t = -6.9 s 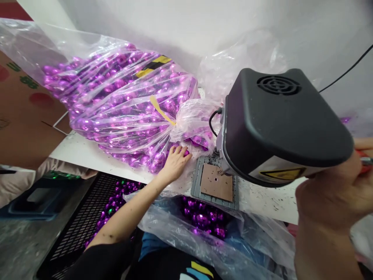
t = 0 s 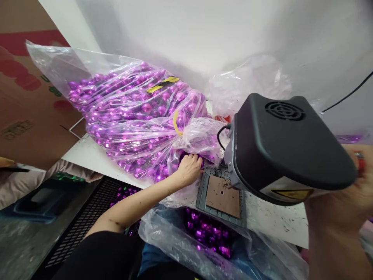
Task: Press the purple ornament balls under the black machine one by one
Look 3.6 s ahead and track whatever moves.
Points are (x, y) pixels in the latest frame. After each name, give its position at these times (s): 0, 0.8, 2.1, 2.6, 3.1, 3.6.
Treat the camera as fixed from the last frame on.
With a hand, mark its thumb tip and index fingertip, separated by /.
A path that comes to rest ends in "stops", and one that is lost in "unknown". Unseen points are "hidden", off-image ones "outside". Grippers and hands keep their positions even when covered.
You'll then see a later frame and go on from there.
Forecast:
red-handled press lever: (359, 163) (358, 161) (362, 162) (362, 161) (363, 162) (335, 232)
right hand: (326, 146)/(313, 152) (338, 143)/(312, 153) (349, 145)/(319, 157) (346, 146)/(320, 157) (343, 146)/(319, 155) (303, 211)/(300, 212)

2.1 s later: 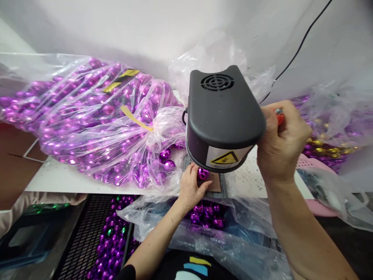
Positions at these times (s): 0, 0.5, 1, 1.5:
red-handled press lever: (280, 117) (280, 117) (281, 117) (273, 183)
right hand: (265, 105)/(256, 121) (264, 106)/(257, 122) (263, 107)/(256, 120) (251, 173)/(251, 174)

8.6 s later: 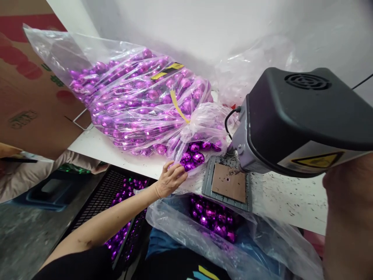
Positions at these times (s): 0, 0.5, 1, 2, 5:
purple ornament ball: hidden (188, 158) (189, 157) (222, 177) (232, 178)
left hand: (182, 175)/(190, 175) (181, 166)/(186, 165) (192, 163)/(188, 153) (224, 175)/(222, 169) (241, 185)/(237, 173)

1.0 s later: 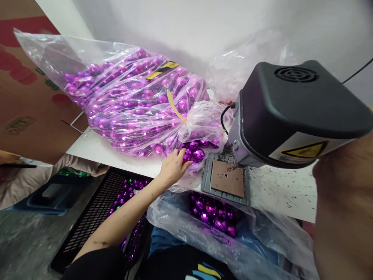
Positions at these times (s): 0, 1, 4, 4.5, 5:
red-handled press lever: hidden outside hidden hidden (369, 160)
purple ornament ball: (187, 156) (219, 173) (230, 174) (230, 174) hidden
left hand: (190, 161)/(186, 151) (221, 171)/(219, 166) (239, 180)/(234, 168) (237, 180)/(233, 167) (231, 211)/(229, 185)
right hand: (341, 105)/(332, 129) (358, 103)/(325, 127) unknown

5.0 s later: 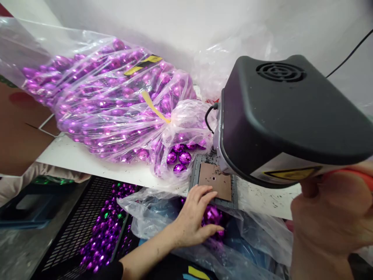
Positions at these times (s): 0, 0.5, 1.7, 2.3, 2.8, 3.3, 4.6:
red-handled press lever: (358, 177) outside (367, 129) outside (308, 215) (298, 216) outside
purple ornament ball: (185, 158) (189, 157) (216, 175) (217, 176) (218, 177) (217, 177) (215, 218)
left hand: (217, 219)/(215, 191) (194, 157)/(188, 152) (222, 184)/(220, 169) (224, 184)/(221, 172) (225, 185)/(222, 172) (225, 184)/(222, 175) (208, 195)/(208, 175)
right hand: (323, 170)/(313, 155) (349, 123)/(314, 136) (349, 109)/(315, 130) (355, 140)/(315, 143) (276, 199)/(296, 184) (273, 199)/(274, 197) (352, 154)/(320, 144)

